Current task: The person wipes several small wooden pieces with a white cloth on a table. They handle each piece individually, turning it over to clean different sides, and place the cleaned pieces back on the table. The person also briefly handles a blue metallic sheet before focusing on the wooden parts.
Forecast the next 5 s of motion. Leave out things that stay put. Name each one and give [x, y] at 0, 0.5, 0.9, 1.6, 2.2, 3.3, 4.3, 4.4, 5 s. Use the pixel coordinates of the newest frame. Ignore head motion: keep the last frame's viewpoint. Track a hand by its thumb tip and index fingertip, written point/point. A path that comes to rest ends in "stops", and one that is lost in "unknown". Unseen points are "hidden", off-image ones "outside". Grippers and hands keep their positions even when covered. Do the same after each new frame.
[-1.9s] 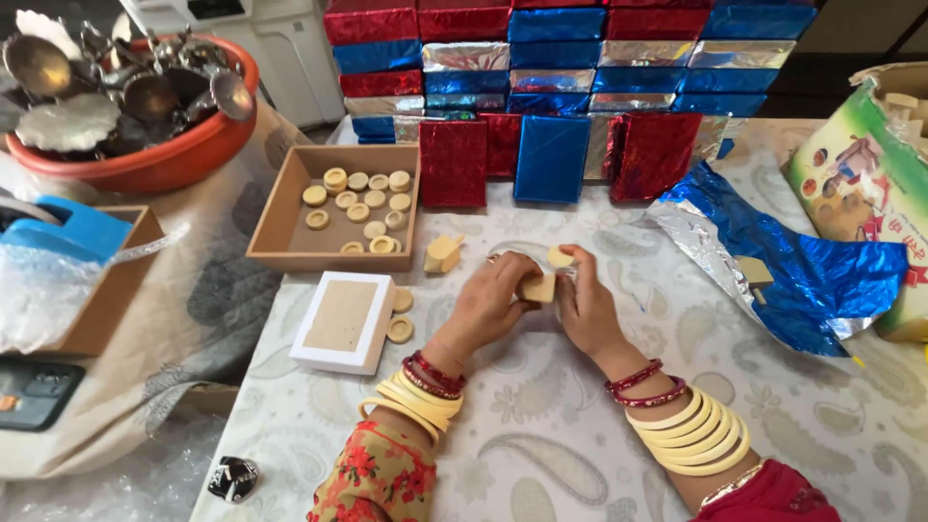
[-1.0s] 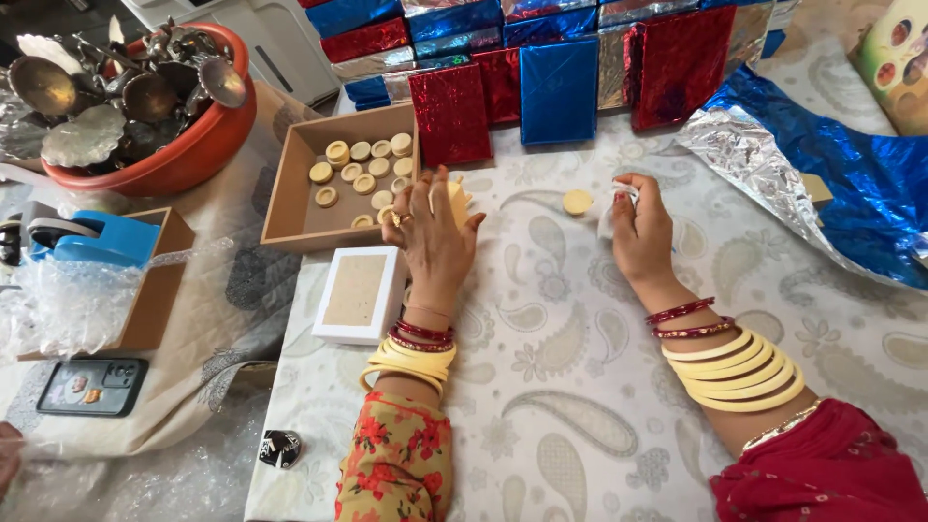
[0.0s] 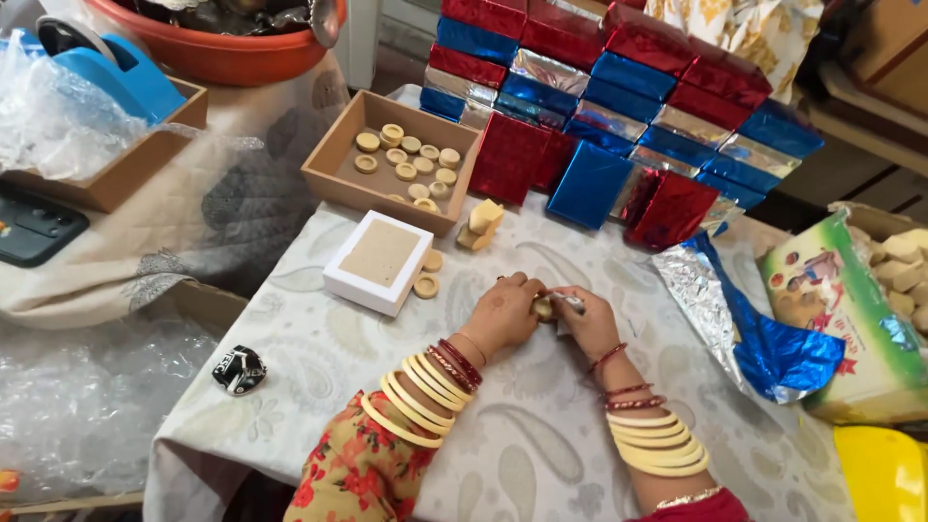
white cloth: [570, 304] [545, 309] [538, 313] [524, 310] [568, 316] [540, 316] [542, 325] [539, 326] [532, 314]
round wooden disc: [544, 306] hidden hidden hidden [529, 315] [525, 316] hidden hidden [521, 310]
left hand: [534, 305]/[541, 287] [530, 321]/[530, 303] [526, 322]/[528, 308] [522, 330]/[531, 294] [531, 331]/[531, 302] [524, 319]/[527, 301] [527, 332]/[531, 312] [527, 328]/[535, 312] [518, 320]/[529, 302]
right hand: [555, 296]/[550, 290] [555, 321]/[544, 302] [548, 326]/[540, 314] [539, 332]/[524, 309] [567, 325]/[553, 317] [537, 327]/[535, 303] [558, 337]/[539, 323] [554, 334]/[539, 320] [543, 329]/[532, 313]

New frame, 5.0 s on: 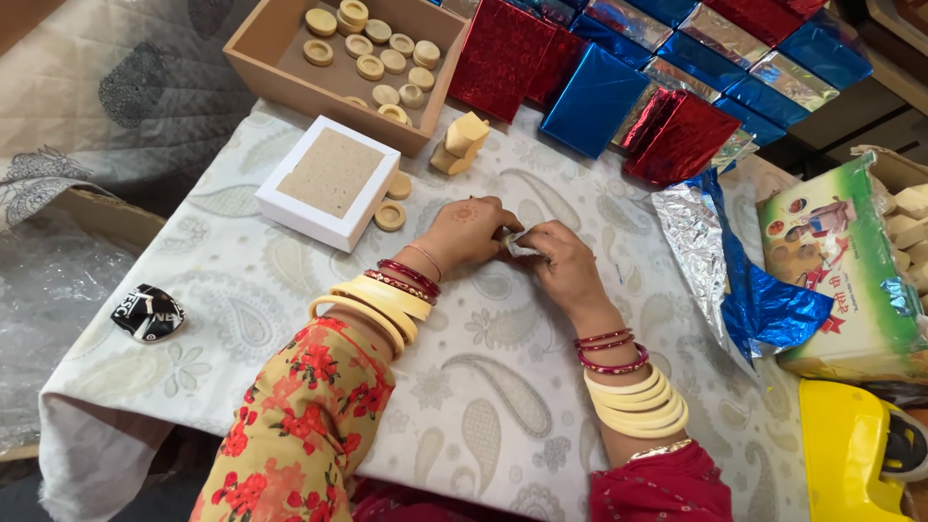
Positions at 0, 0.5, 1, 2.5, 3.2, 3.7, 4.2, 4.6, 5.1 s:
white cloth: [519, 242] [532, 250] [540, 245] [575, 239] [545, 243] [552, 243] [558, 254] [550, 242] [542, 226]
round wooden disc: [508, 236] [512, 253] [501, 220] [487, 194] stops
round wooden disc: [399, 184] [399, 184] [399, 184] [539, 249] [533, 238] [537, 228] [539, 242] [536, 235] [531, 233]
left hand: [503, 248]/[517, 228] [513, 268]/[510, 228] [506, 239]/[501, 213] [533, 238]/[536, 231] [527, 239]/[530, 230] [527, 212]/[548, 216] [538, 211]/[534, 247] [531, 210]/[528, 224] [541, 220]/[535, 229]
right hand: [531, 259]/[519, 240] [527, 259]/[525, 233] [526, 251]/[536, 244] [575, 224]/[573, 231] [556, 260]/[550, 239] [552, 242]/[555, 226] [564, 261]/[556, 247] [554, 252]/[549, 232] [544, 241]/[545, 209]

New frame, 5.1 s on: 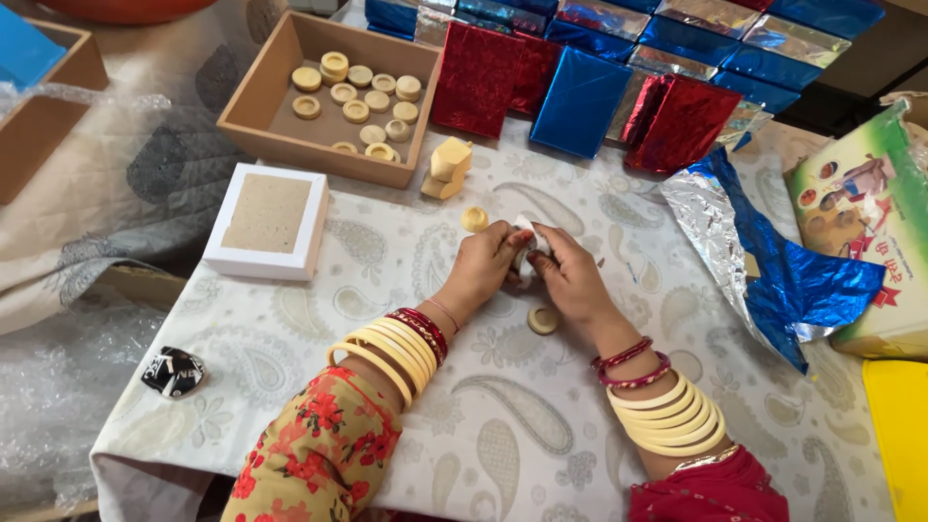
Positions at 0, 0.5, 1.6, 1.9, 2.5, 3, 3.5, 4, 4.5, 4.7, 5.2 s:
white cloth: [529, 244] [546, 244] [538, 250] [548, 238] [552, 243] [558, 237] [544, 246] [545, 246] [549, 252] [533, 257] [534, 260]
round wooden disc: [519, 252] [531, 238] [518, 253] [534, 237] [496, 242] [433, 241] stops
round wooden disc: [544, 318] [544, 318] [544, 318] [544, 318] [544, 318] [544, 318] [510, 255] [531, 244] [531, 249] [523, 264] [521, 257]
left hand: [529, 238]/[526, 247] [528, 241]/[532, 229] [524, 253]/[516, 251] [528, 247]/[521, 241] [485, 232]/[481, 233] [512, 288]/[507, 266] [517, 256]/[510, 239] [528, 252]/[525, 241] [533, 257]/[525, 250] [527, 265]/[521, 256] [522, 266]/[520, 254]
right hand: [533, 258]/[529, 227] [540, 248]/[529, 236] [545, 256]/[537, 237] [545, 249]/[537, 234] [549, 241]/[541, 236] [563, 231]/[555, 229] [565, 255]/[546, 230] [537, 258]/[523, 241] [536, 258]/[523, 242] [549, 262]/[532, 233] [550, 270]/[531, 237]

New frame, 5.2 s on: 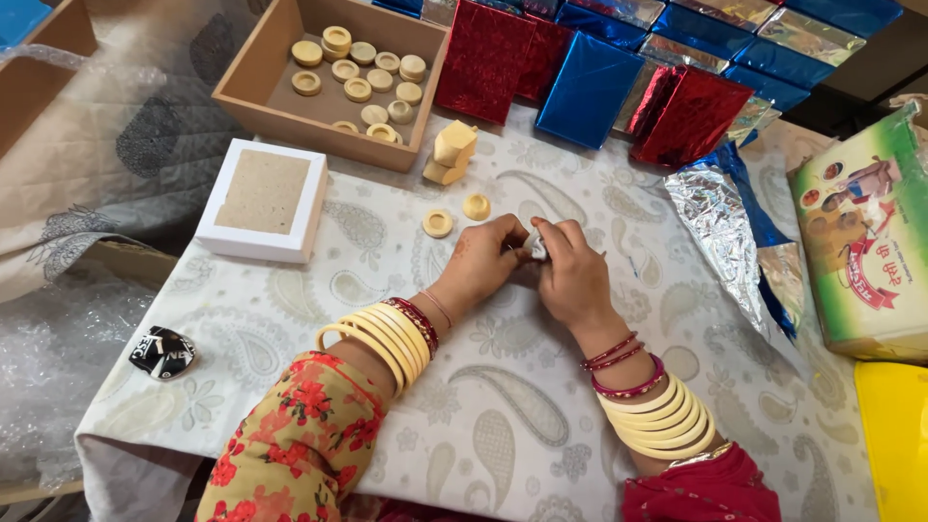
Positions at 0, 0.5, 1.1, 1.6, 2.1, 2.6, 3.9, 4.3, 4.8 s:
white cloth: [536, 246] [537, 229] [550, 227] [543, 239] [546, 238] [537, 240] [536, 232] stops
round wooden disc: [524, 243] [522, 234] [522, 228] [526, 235] [531, 236] [527, 242] [523, 234] [490, 197] [440, 189]
left hand: [524, 252]/[522, 240] [514, 235]/[520, 227] [514, 225]/[511, 226] [525, 242]/[513, 237] [531, 240]/[518, 235] [528, 243]/[515, 232] [528, 238]/[516, 223] [478, 194]/[479, 185] [435, 173]/[425, 177]
right hand: [552, 257]/[535, 222] [535, 239]/[518, 210] [549, 233]/[554, 195] [538, 242]/[523, 227] [540, 242]/[532, 230] [537, 243]/[539, 224] [536, 244]/[534, 220] [537, 236]/[526, 232] [539, 230]/[528, 225]

